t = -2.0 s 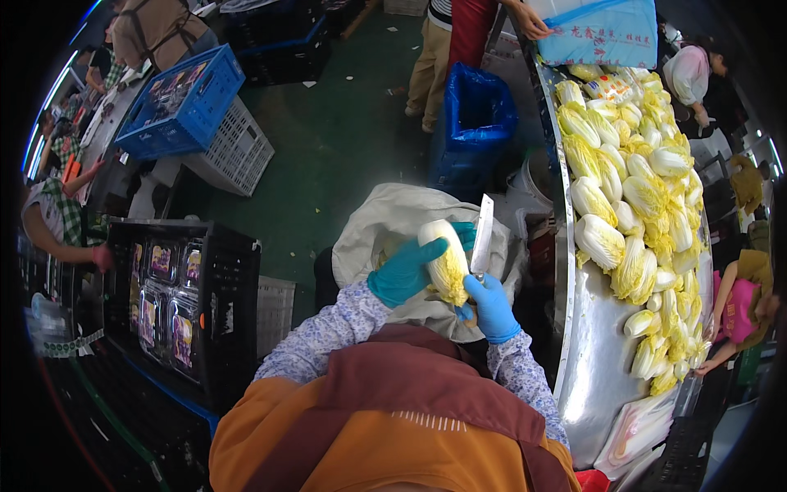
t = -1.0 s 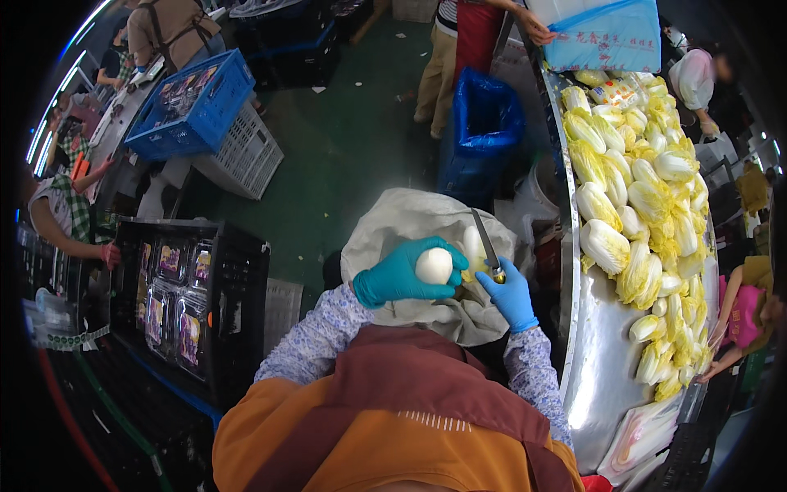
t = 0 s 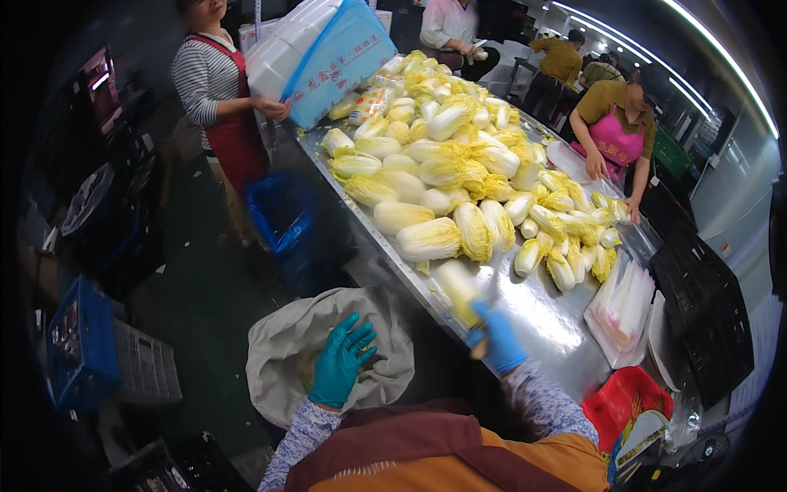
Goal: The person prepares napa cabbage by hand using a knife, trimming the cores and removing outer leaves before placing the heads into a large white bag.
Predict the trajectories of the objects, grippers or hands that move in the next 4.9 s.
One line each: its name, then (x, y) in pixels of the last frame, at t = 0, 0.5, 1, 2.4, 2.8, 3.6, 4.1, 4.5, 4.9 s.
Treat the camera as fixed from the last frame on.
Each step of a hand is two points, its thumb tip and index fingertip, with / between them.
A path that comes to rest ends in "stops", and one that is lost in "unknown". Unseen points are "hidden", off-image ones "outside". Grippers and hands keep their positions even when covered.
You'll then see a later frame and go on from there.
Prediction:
kitchen knife: (489, 299) (478, 231) (508, 233) (346, 349) (315, 354) (337, 333) (333, 331) (339, 336) (322, 366)
small napa cabbage: (459, 290) (531, 293) (587, 293) stops
yellow-white napa cabbage: (473, 231) (473, 231) (485, 246) (318, 363) (323, 365) (332, 370) (311, 386) stops
left hand: (339, 333)/(357, 320) (351, 346)/(367, 341) (350, 352)/(365, 346) (302, 357)/(313, 341) unknown
right hand: (477, 301)/(469, 315) (467, 241)/(493, 216) (502, 259)/(506, 258) (343, 370)/(342, 326) (328, 373)/(323, 351) (334, 359)/(336, 350) (339, 358)/(339, 343) (355, 348)/(349, 331) (352, 366)/(337, 349)

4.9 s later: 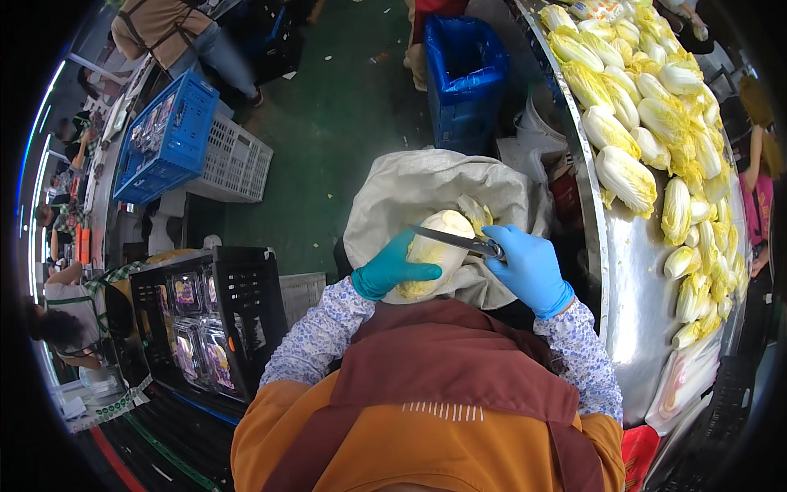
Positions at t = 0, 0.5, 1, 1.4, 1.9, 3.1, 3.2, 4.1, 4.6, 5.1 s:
kitchen knife: (459, 241) (450, 256) (480, 263) (500, 222) (466, 205) (488, 193) (482, 199) (485, 205) (479, 201) (468, 218)
yellow-white napa cabbage: (435, 255) (429, 267) (427, 280) (437, 268) (428, 255) (441, 231) (447, 232) (444, 238) (450, 236) (443, 238)
left hand: (442, 274)/(448, 226) (438, 288)/(439, 242) (428, 304)/(435, 251) (433, 273)/(451, 247) (438, 250)/(446, 226) (439, 243)/(431, 214) (444, 242)/(434, 212) (435, 225)/(445, 208) (445, 228)/(449, 204) (450, 245)/(436, 200)
right hand: (490, 259)/(488, 233) (478, 270)/(481, 253) (489, 276)/(493, 270) (469, 245)/(469, 223) (460, 243)/(455, 241) (475, 233)/(479, 210) (471, 237)/(476, 211) (482, 244)/(482, 198) (464, 243)/(471, 211) (465, 249)/(465, 197)

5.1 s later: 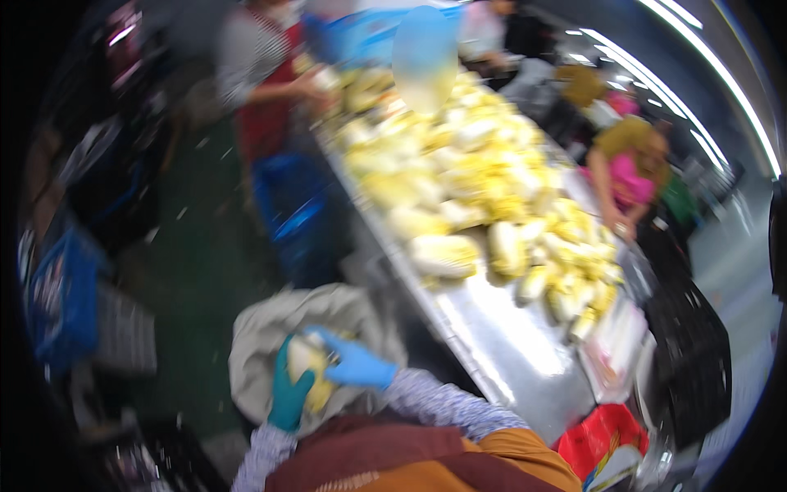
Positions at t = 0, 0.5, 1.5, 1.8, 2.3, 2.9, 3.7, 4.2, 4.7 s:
kitchen knife: (322, 347) (313, 336) (325, 328) (333, 329) (328, 333) (333, 320) (330, 330) stops
yellow-white napa cabbage: (309, 370) (290, 374) (304, 370) (322, 372) (319, 376) (299, 372) (301, 385) (304, 370) (313, 360)
left hand: (315, 374)/(292, 341) (287, 358)/(289, 339) (298, 369)/(303, 352) (309, 367)/(310, 347) (310, 370)/(301, 338) (292, 365)/(296, 346) (286, 375)/(306, 359) (289, 362)/(307, 339) (315, 360)/(298, 333)
right hand: (330, 373)/(314, 331) (326, 370)/(312, 336) (328, 355)/(323, 343) (330, 366)/(333, 341) (338, 371)/(325, 337) (334, 353)/(333, 324) (337, 360)/(336, 337) (326, 372)/(321, 359) (330, 367)/(327, 345)

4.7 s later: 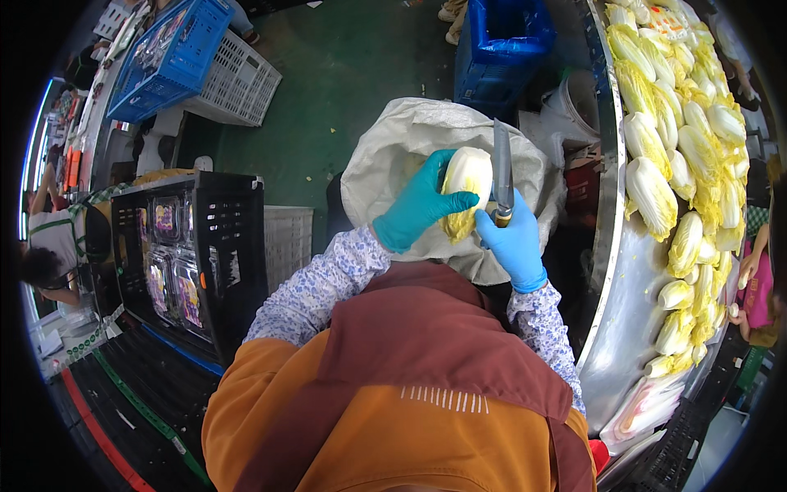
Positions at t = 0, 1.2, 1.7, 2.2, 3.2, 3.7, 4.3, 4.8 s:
kitchen knife: (503, 173) (490, 179) (523, 185) (520, 197) (456, 205) (471, 203) (514, 210) (544, 197)
yellow-white napa cabbage: (465, 193) (456, 212) (418, 233) (384, 218) (441, 201) (423, 210) (438, 198) (460, 200)
left hand: (474, 197)/(467, 153) (461, 190)/(475, 180) (428, 248)/(454, 234) (406, 222)/(424, 220) (463, 224)/(455, 197) (444, 227)/(434, 196) (453, 213)/(449, 175) (458, 157)/(472, 171)
right hand: (478, 213)/(488, 187) (462, 222)/(471, 198) (493, 229)/(495, 222) (504, 225)/(517, 219) (481, 232)/(488, 217) (483, 227)/(491, 224) (528, 240)/(532, 237) (512, 223)/(500, 218)

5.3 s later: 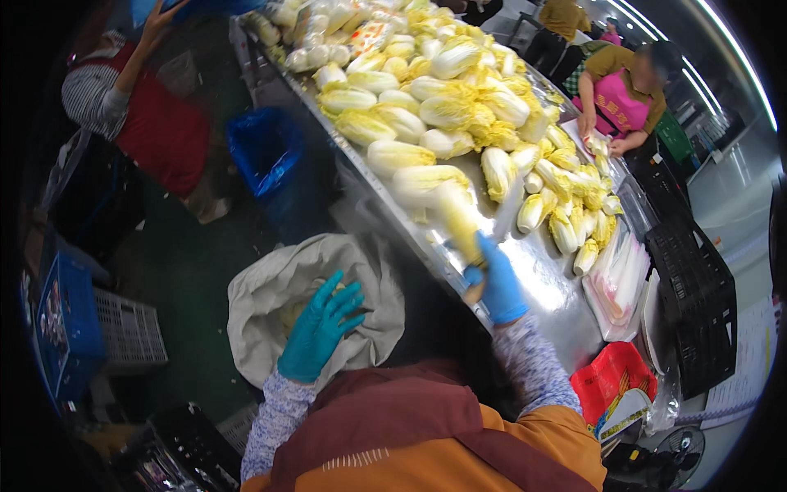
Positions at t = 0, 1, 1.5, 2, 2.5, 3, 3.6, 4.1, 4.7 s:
kitchen knife: (504, 218) (508, 228) (332, 313) (300, 344) (315, 343) (324, 302) (308, 276) (324, 259) (305, 289)
yellow-white napa cabbage: (498, 173) (460, 234) (302, 347) (302, 359) (306, 367) (313, 336) (304, 331) (299, 326) (304, 335)
left hand: (315, 302)/(337, 279) (343, 299)/(355, 277) (307, 345)/(303, 319) (305, 365)/(302, 330) (311, 371)/(310, 340) (314, 338)/(302, 309) (285, 313)/(296, 301) (271, 317)/(289, 305) (298, 327)/(298, 299)
right hand: (481, 230)/(465, 243) (476, 252)/(468, 250) (347, 319)/(340, 303) (332, 339)/(326, 327) (338, 341)/(334, 330) (329, 327)/(325, 298) (307, 318)/(308, 298) (322, 291)/(321, 286) (309, 320)/(307, 295)

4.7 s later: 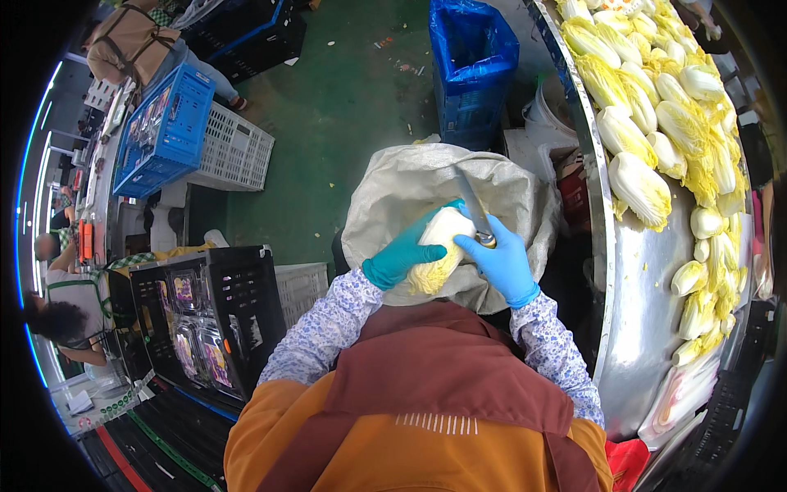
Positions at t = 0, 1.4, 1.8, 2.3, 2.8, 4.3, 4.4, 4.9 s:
kitchen knife: (473, 207) (492, 194) (480, 190) (455, 203) (451, 212) (492, 190) (503, 184) (454, 205)
yellow-white napa cabbage: (440, 250) (451, 235) (437, 232) (440, 233) (432, 230) (433, 237) (431, 234) (437, 230)
left hand: (447, 244)/(457, 211) (447, 236)/(451, 210) (430, 227)/(434, 202) (441, 234)/(437, 199) (441, 227)/(432, 194) (437, 211)/(449, 202) (421, 197)/(440, 200) (433, 208)/(442, 201)
right hand: (460, 241)/(469, 213) (469, 227)/(476, 198) (470, 222)/(477, 200) (454, 238)/(459, 198) (456, 236)/(462, 206) (466, 233)/(471, 218) (476, 224)/(482, 222) (452, 243)/(463, 212)

